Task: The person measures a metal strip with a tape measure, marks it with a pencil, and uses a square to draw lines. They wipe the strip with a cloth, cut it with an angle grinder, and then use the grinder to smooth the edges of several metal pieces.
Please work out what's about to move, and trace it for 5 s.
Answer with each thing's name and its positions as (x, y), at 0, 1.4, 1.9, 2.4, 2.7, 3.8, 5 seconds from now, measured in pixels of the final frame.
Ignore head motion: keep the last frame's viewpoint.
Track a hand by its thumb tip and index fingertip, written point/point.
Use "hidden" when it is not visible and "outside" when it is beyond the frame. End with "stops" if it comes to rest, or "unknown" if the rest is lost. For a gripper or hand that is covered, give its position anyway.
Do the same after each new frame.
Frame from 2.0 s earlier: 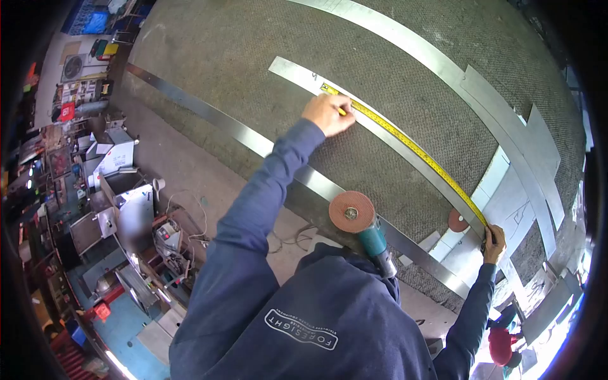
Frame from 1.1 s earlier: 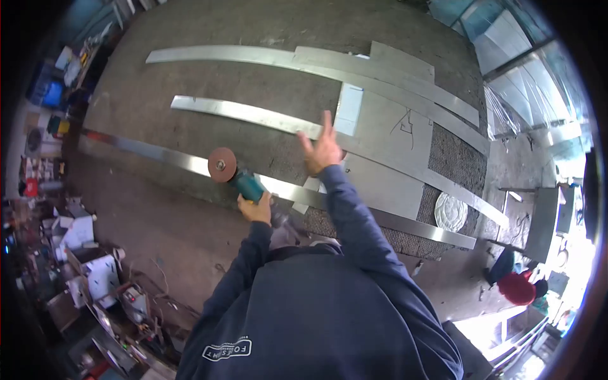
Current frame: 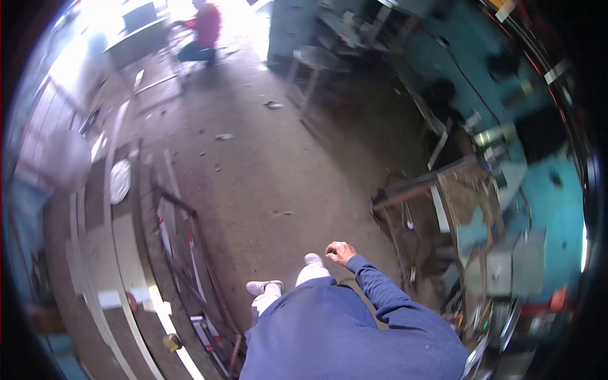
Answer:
yellow pencil: hidden hidden hidden hidden hidden (261, 344) (204, 327)
long metal strip: (112, 247) (112, 247) (112, 247) (112, 247) (112, 247) (112, 247) (142, 257)
metal try square: hidden hidden hidden hidden (492, 252) (219, 336) (167, 332)
left hand: (204, 372)/(208, 377) (384, 177)/(382, 176) (395, 245)/(391, 242) unknown
right hand: (327, 253)/(327, 251) (465, 298)/(471, 297) (471, 307)/(477, 304) unknown

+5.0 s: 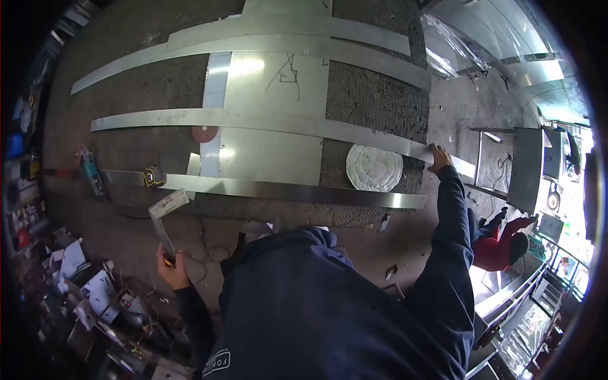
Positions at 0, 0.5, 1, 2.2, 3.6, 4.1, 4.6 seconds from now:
yellow pencil: (168, 262) (171, 260) (182, 262) (294, 309) hidden (138, 307) (104, 276)
long metal strip: (280, 123) (281, 166) (271, 157) (197, 94) stops
metal try square: (159, 214) (162, 215) (173, 232) (264, 209) hidden hidden hidden
left hand: (179, 249)/(164, 241) (182, 247)/(165, 237) (196, 250)/(178, 244) (287, 310)/(295, 305) (214, 328)/(217, 329) (137, 305)/(140, 306) (102, 273)/(104, 275)
right hand: (429, 166)/(432, 141) (410, 218)/(411, 198) (366, 219)/(370, 202) (305, 244)/(302, 242) (142, 297)/(137, 293) (153, 261)/(153, 256) (124, 224)/(125, 219)

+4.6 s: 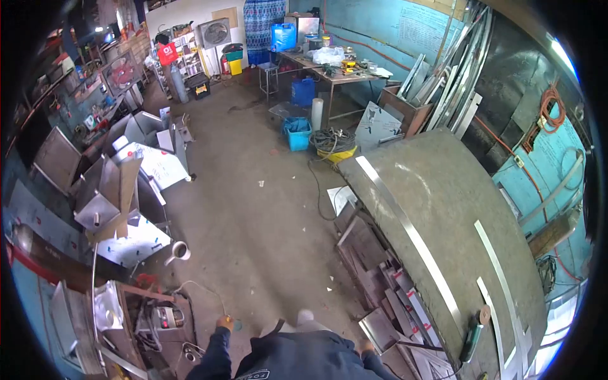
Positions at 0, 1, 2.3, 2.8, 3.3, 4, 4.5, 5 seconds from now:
yellow pencil: (228, 318) (242, 150) hidden hidden hidden hidden hidden hidden
left hand: (233, 315)/(229, 316) (247, 149)/(244, 153) (295, 214)/(300, 215) (312, 250)/(317, 244) (383, 379)/(386, 375) outside unknown
right hand: (355, 344)/(358, 340) (324, 234)/(329, 237) (200, 235)/(198, 240) (203, 345)/(204, 348) (241, 357)/(239, 356) unknown

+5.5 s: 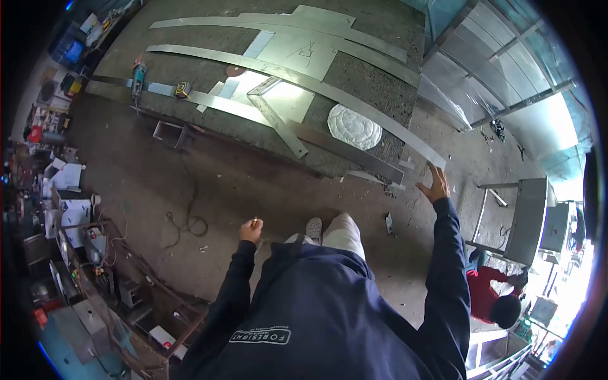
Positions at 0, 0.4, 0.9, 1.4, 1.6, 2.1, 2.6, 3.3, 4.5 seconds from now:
yellow pencil: (255, 222) (239, 209) (341, 236) (430, 254) (431, 292) (451, 347) outside outside outside
long metal strip: (309, 83) (310, 79) (327, 94) stops
left hand: (260, 217)/(258, 222) (247, 197)/(249, 201) (377, 140)/(373, 140) (431, 262)/(430, 256) (430, 297)/(429, 292) (450, 349)/(447, 348) (474, 367)/(472, 367) outside outside
right hand: (418, 182)/(430, 159) (416, 150)/(426, 128) (421, 242)/(423, 241) (384, 324)/(379, 323) (382, 346)/(379, 344) (452, 351)/(451, 346) outside outside outside

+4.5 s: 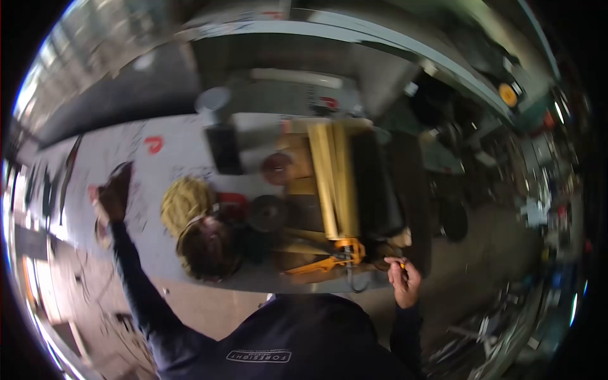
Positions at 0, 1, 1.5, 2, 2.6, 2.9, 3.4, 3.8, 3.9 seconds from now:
yellow pencil: (402, 267) (498, 305) (476, 343) hidden hidden hidden hidden hidden (494, 360)
long metal strip: (504, 349) (504, 349) (504, 349) (504, 349) (497, 351) (493, 352) (480, 356) stops
round grey and red cloth pad: (118, 185) (504, 295) (521, 286) (522, 315) (484, 371) (494, 362) (518, 337) (513, 338) (510, 342)
left hand: (111, 190)/(106, 185) (499, 298)/(502, 289) (519, 286)/(521, 285) (520, 315)/(522, 315) (483, 368)/(482, 373) (493, 360)/(492, 364) (516, 337)/(518, 337) (513, 339)/(512, 338) (509, 342)/(508, 343)
right hand: (395, 261)/(388, 259) (501, 300)/(500, 296) (478, 342)/(476, 340) (465, 374)/(462, 371) (472, 379)/(471, 377) outside (483, 369)/(480, 372) (496, 355)/(492, 358) (495, 358)/(491, 362)

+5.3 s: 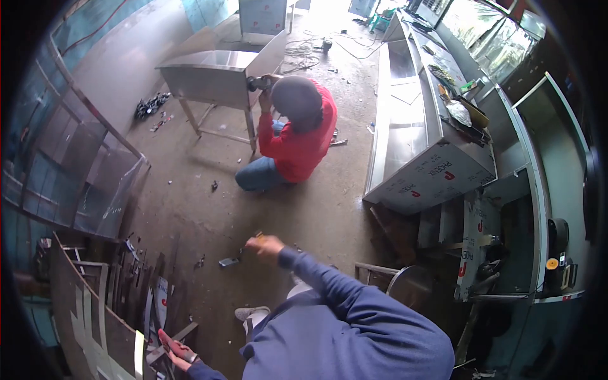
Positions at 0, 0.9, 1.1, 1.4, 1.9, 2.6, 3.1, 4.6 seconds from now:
yellow pencil: (257, 237) (94, 288) (95, 280) hidden hidden hidden hidden hidden
long metal strip: hidden (113, 347) (121, 351) (126, 350) (111, 348) (107, 348) (100, 328) (108, 369)
round grey and red cloth pad: (173, 345) (104, 345) (94, 309) (99, 328) (84, 325) (110, 356) (115, 348) outside
left hand: (167, 345)/(162, 333) (107, 339)/(100, 342) (99, 311)/(91, 310) (103, 331)/(96, 327) (86, 328)/(79, 321) (113, 353)/(109, 350) (107, 350)/(106, 342) (120, 375)/(118, 370)
right hand: (250, 241)/(249, 243) (97, 297)/(95, 288) (101, 291)/(97, 281) (113, 293)/(104, 287) (95, 281)/(88, 277) (99, 247)/(92, 243) (113, 150)/(118, 149) (120, 336)/(125, 335)

